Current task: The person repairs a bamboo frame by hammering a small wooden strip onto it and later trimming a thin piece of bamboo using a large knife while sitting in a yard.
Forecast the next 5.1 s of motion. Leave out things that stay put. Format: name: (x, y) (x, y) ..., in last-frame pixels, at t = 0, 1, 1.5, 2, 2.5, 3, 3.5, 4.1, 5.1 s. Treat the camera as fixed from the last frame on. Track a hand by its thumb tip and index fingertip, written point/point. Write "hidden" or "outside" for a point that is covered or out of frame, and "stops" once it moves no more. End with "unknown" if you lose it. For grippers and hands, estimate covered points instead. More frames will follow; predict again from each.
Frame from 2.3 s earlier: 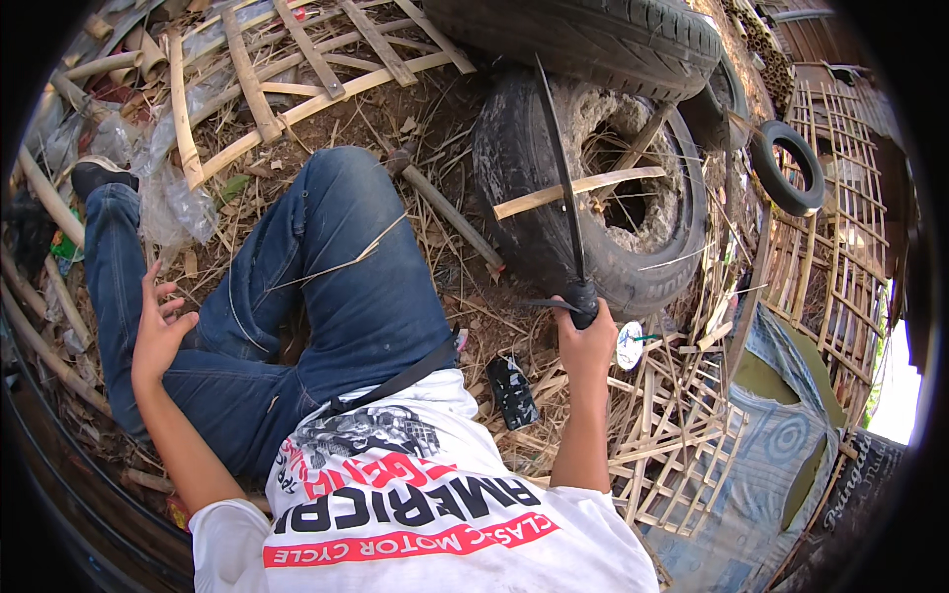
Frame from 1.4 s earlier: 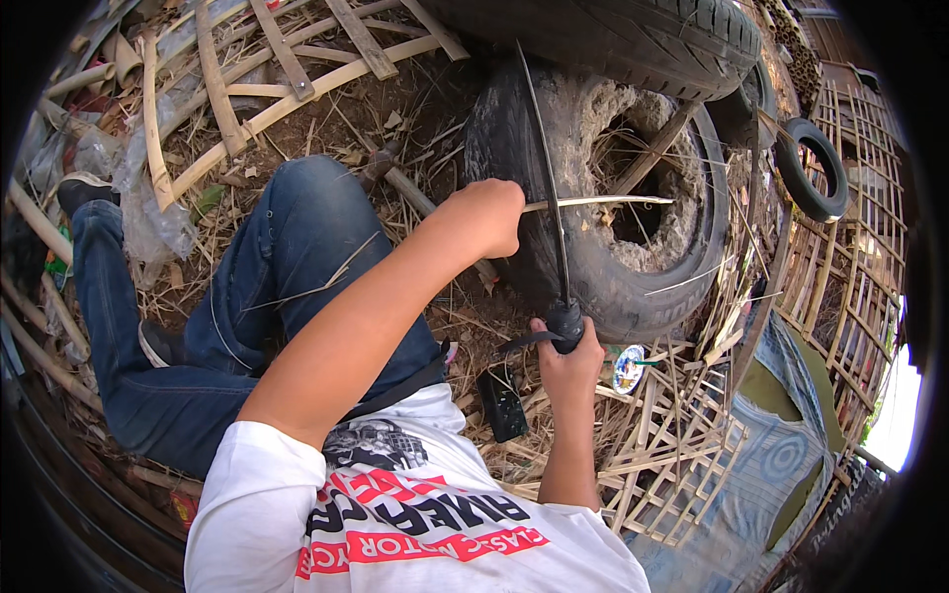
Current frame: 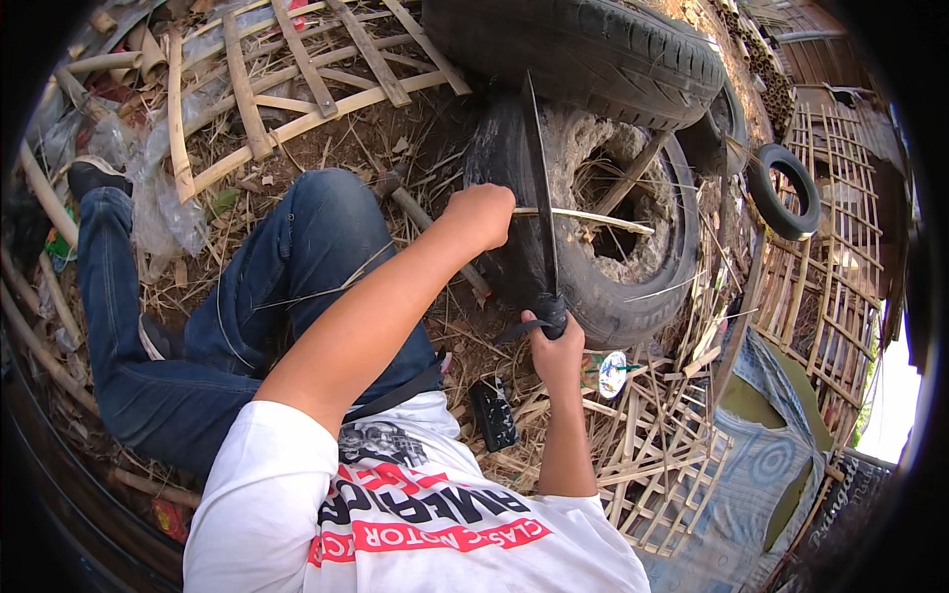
large black-handled knife: (544, 212) (542, 226) (569, 209) (549, 227) (549, 224) (545, 238) (550, 220) (565, 211) (502, 229)
flat bamboo strip: (575, 213) (586, 217) (579, 218) (579, 218) (581, 230) (591, 235) (585, 218) (593, 216) (554, 273)
short bamboo offcut: hidden hidden hidden hidden hidden hidden hidden (514, 217) (485, 261)
left hand: (487, 228)/(490, 222) (486, 235)/(488, 228) (384, 247)/(384, 161) (250, 294)/(232, 216) (493, 245)/(494, 219) (484, 233)/(481, 229) (488, 239)/(487, 230) (485, 241)/(480, 241) (483, 302)/(466, 290)
right hand: (527, 314)/(542, 318) (534, 313)/(561, 314) (555, 323)/(581, 324) (536, 318)/(560, 325) (539, 317)/(555, 325) (546, 316)/(540, 326) (542, 323)/(560, 324) (550, 321)/(560, 325) (522, 322)/(553, 325)

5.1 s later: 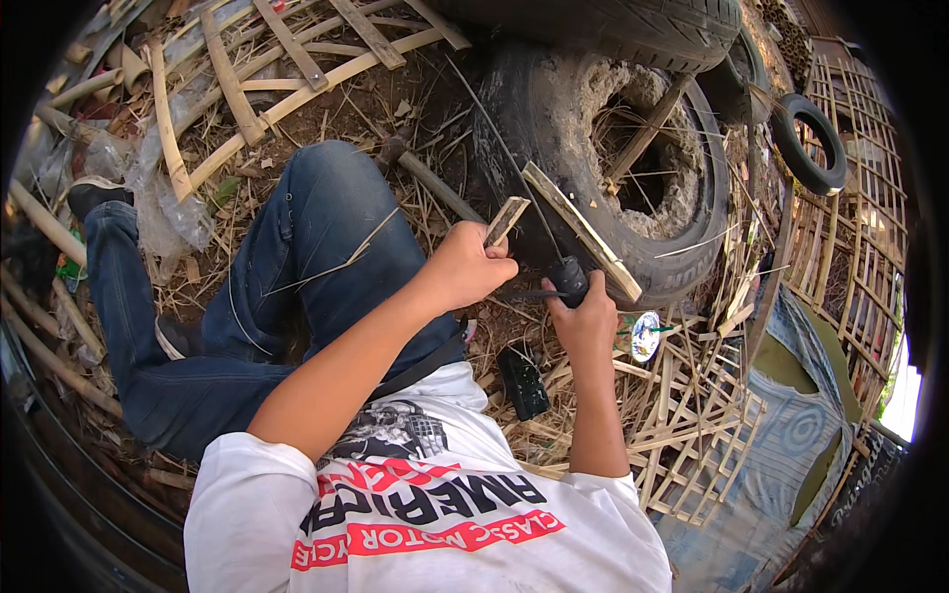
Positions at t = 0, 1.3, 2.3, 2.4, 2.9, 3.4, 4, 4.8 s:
large black-handled knife: (522, 185) (640, 193) (629, 218) stops
flat bamboo strip: (581, 230) (498, 306) (483, 240) (532, 206) (286, 137) (204, 144) (216, 145) (207, 133)
left hand: (505, 266)/(484, 255) (467, 282)/(475, 269) (435, 221)/(415, 227) (473, 202)/(477, 185) (287, 259)/(272, 199) (214, 249)/(209, 223) (183, 199)/(173, 190) (167, 156)/(166, 152)
right hand: (549, 285)/(584, 285) (635, 268)/(652, 272) (588, 304)/(591, 282) (652, 300)/(662, 281) (369, 150)/(377, 129) (259, 142)/(252, 133) (265, 153)/(258, 135) (271, 151)/(272, 128)

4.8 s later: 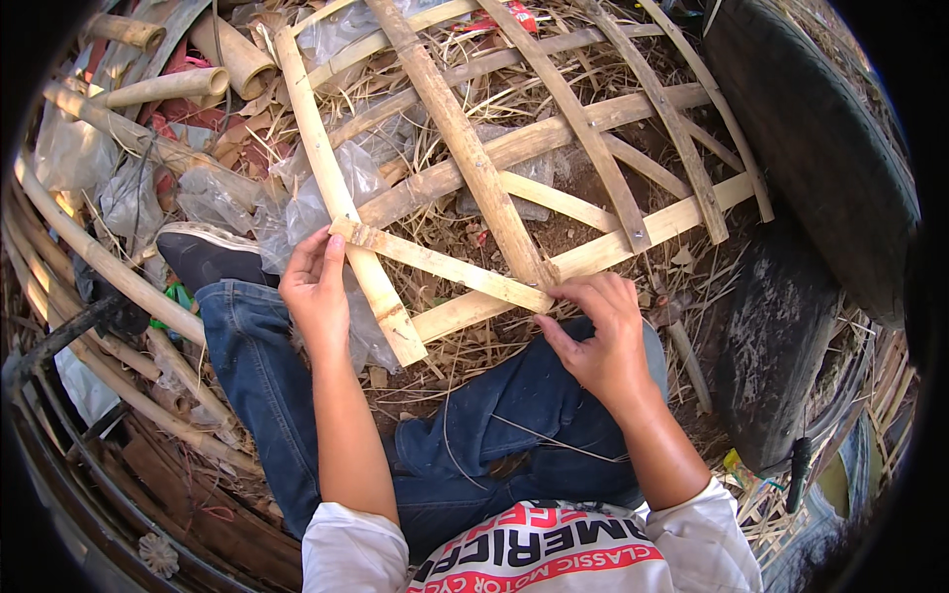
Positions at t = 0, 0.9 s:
flat bamboo strip: (442, 265) (582, 354)
bamboo lattice frame: (512, 119) (494, 112)
left hand: (335, 240)/(329, 226) (334, 271)/(358, 268)
right hand: (548, 319)/(560, 293) (658, 430)/(684, 409)

